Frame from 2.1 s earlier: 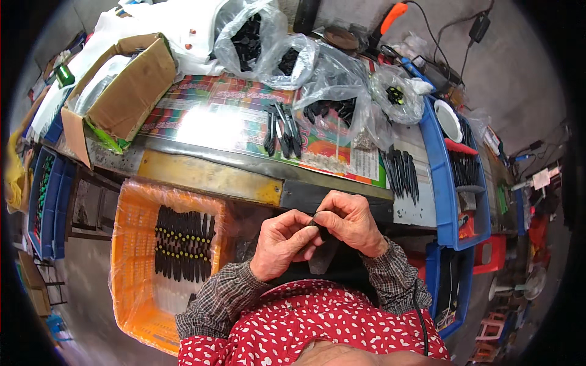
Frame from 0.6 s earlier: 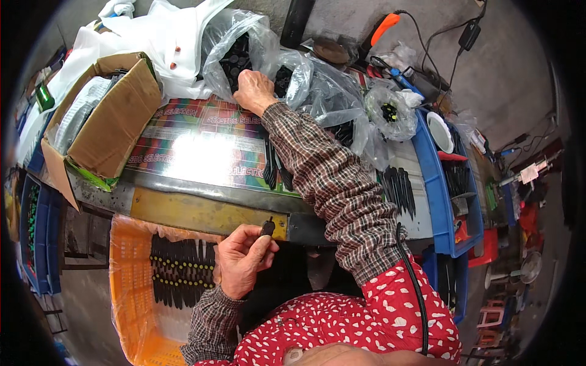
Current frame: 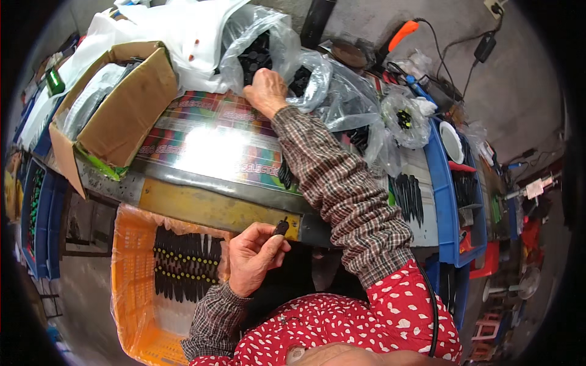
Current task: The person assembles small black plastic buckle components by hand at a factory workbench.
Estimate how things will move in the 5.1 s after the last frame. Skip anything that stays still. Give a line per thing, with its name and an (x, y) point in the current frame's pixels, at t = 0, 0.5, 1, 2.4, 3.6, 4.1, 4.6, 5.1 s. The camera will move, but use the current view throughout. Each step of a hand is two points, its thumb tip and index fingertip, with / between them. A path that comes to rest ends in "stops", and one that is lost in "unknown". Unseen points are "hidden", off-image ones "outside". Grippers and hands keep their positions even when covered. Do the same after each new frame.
black plastic piece with a round head and short pin: (282, 228) (284, 228) (284, 225) (350, 273) (357, 284) (355, 289) (355, 284) (362, 276)
black plastic piece with a round head and long stem: hidden hidden (266, 66) (362, 263) (366, 279) (361, 285) (361, 280) (369, 272)
left hand: (278, 237)/(279, 235) (280, 239)/(281, 235) (280, 237)/(282, 233) (345, 281)/(349, 278) (356, 290)/(357, 286) (355, 292)/(355, 292) (356, 287)/(356, 289) (361, 281)/(361, 280)
right hand: (253, 87)/(258, 87) (256, 85)/(257, 73) (264, 74)/(266, 74) (368, 255)/(363, 253) (368, 272)/(366, 268) (364, 275)/(361, 277) (365, 271)/(360, 272) (381, 257)/(380, 250)

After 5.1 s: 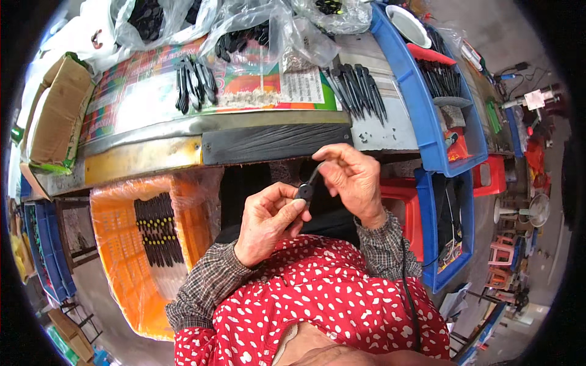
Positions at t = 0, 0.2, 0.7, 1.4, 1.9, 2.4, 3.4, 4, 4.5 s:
black plastic piece with a round head and short pin: (301, 195) (296, 187) (284, 181) (282, 178) (283, 178) (282, 179) (279, 181) stops
black plastic piece with a round head and long stem: (308, 188) (302, 181) (289, 174) (288, 171) (288, 171) (287, 171) stops
left hand: (300, 202)/(303, 200) (295, 195)/(299, 194) (283, 188)/(285, 185) stops
right hand: (320, 165)/(318, 157) (344, 127)/(344, 124) (319, 47)/(319, 47) (309, 44)/(313, 45) (309, 43)/(311, 41) (314, 40)/(318, 37) (292, 182)/(298, 174) (288, 191)/(295, 182) (284, 188)/(294, 180)

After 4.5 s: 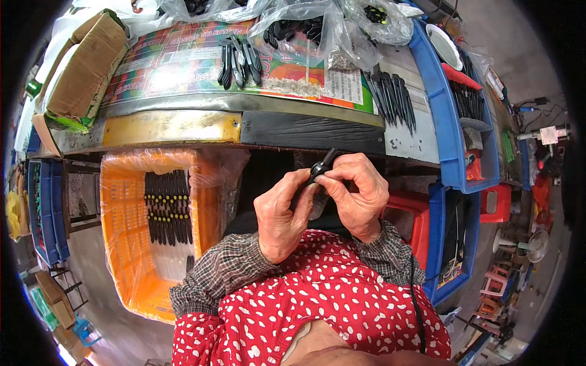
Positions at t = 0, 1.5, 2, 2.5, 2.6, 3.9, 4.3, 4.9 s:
black plastic piece with a round head and short pin: (312, 176) (313, 180) (310, 181) (310, 182) (312, 183) (324, 195) (317, 191) (319, 193)
black plastic piece with a round head and long stem: (321, 167) (323, 166) (321, 168) (319, 168) (322, 169) (331, 190) (329, 178) (326, 176)
left hand: (313, 190)/(310, 175) (316, 190)/(319, 184) (314, 190)/(317, 187) (313, 190)/(315, 187) (314, 192)/(316, 189) (322, 204)/(325, 201) (319, 199)/(321, 196) unknown
right hand: (320, 179)/(332, 173) (316, 175)/(318, 170) (317, 177)/(314, 172) (317, 176)/(313, 170) (319, 177)/(314, 170) (334, 172)/(325, 180) (324, 184)/(321, 177) (320, 183)/(317, 176)

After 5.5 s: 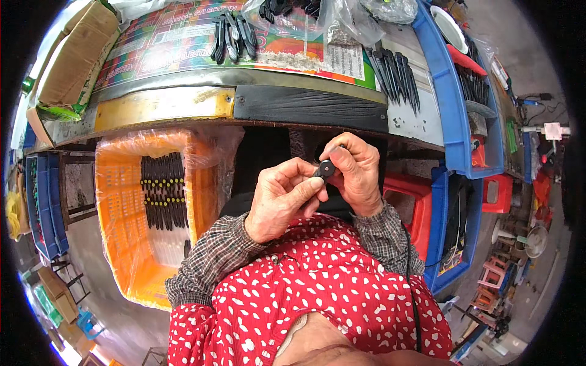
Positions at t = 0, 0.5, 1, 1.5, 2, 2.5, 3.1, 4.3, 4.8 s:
black plastic piece with a round head and short pin: (320, 172) (315, 167) (314, 167) (317, 170) (315, 168) (312, 167) (315, 169) (301, 125) (302, 126)
black plastic piece with a round head and long stem: (328, 167) (326, 154) (325, 154) (324, 164) (322, 162) (323, 155) (322, 162) (309, 116) (309, 118)
left hand: (320, 181)/(323, 178) (315, 175)/(317, 172) (314, 176)/(317, 173) (316, 177)/(319, 176) (315, 175)/(318, 174) (312, 175)/(315, 174) (316, 176)/(316, 162) (293, 135)/(298, 117) (291, 135)/(298, 116)
right hand: (333, 149)/(326, 156) (323, 158)/(320, 153) (321, 162)/(317, 153) (328, 149)/(322, 151) (326, 145)/(321, 149) (318, 161)/(315, 151) (324, 153)/(323, 151) (394, 8)/(395, 9) outside

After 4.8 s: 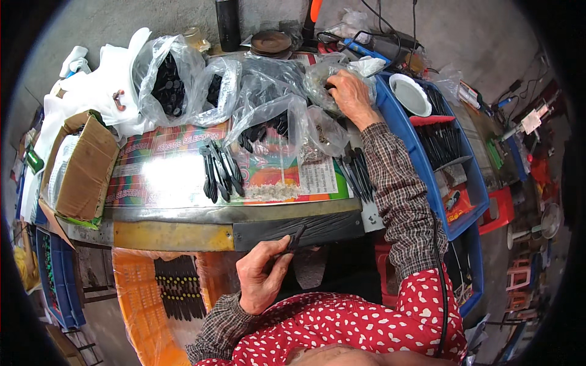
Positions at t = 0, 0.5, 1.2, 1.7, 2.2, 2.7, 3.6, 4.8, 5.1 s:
black plastic piece with a round head and short pin: (290, 247) (291, 244) (288, 242) (287, 243) (294, 253) (299, 265) (301, 264) (315, 261) (315, 261)
black plastic piece with a round head and long stem: (295, 240) (296, 238) (292, 235) (292, 236) (298, 244) (302, 258) (304, 256) (320, 251) (320, 251)
small black button with a yellow cap: hidden (335, 87) (345, 83) (351, 80) (339, 199) (310, 261) (316, 256) (326, 255) (325, 255)
left hand: (283, 255)/(286, 240) (285, 255)/(286, 240) (285, 253)/(285, 236) (286, 254)/(285, 237) (291, 264)/(292, 251) (297, 276)/(298, 263) (297, 273)/(300, 260) (314, 270)/(315, 255) (314, 271)/(314, 256)
right hand: (332, 88)/(331, 82) (336, 81)/(338, 79) (349, 77)/(348, 76) (350, 78)/(348, 77) (347, 200)/(345, 194) (316, 267)/(318, 264) (316, 265)/(318, 250) (321, 264)/(328, 247) (322, 265)/(328, 247)

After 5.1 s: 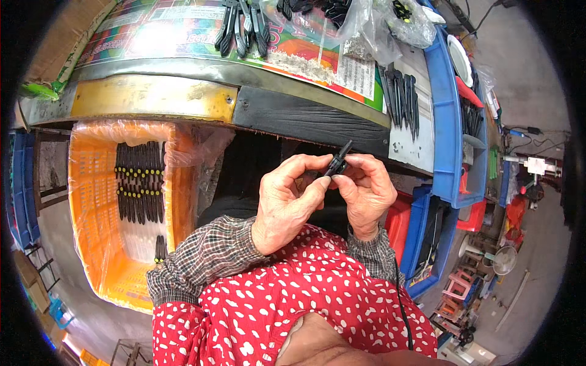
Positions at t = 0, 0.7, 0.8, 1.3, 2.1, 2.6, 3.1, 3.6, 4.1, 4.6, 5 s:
black plastic piece with a round head and short pin: (331, 169) (331, 171) (330, 170) (326, 168) (326, 166) (327, 174) (327, 180) (328, 186) (327, 183) (321, 179) (321, 180)
black plastic piece with a round head and long stem: (339, 159) (339, 160) (338, 160) (334, 158) (335, 157) (335, 164) (336, 170) (338, 174) (336, 172) (330, 168) (329, 168)
small black button with a yellow cap: (342, 167) (341, 168) (340, 168) (338, 167) (337, 165) (336, 170) (336, 177) (338, 181) (337, 179) (333, 175) (331, 173)
left hand: (326, 182)/(330, 163) (323, 185)/(329, 164) (323, 184)/(329, 164) (321, 179)/(327, 164) (321, 180)/(325, 161) (320, 188)/(326, 166) (320, 195)/(326, 173) (320, 201)/(326, 177) (320, 199)/(327, 178) (314, 194)/(321, 172) (314, 193)/(321, 172)
right hand: (332, 178)/(348, 158) (331, 179)/(348, 161) (331, 178)/(348, 161) (329, 178)/(345, 159) (329, 174)/(345, 156) (333, 177)/(342, 165) (338, 174)/(341, 175) (343, 174)/(340, 179) (339, 179)/(349, 171) (324, 185)/(340, 166) (328, 177)/(338, 172)

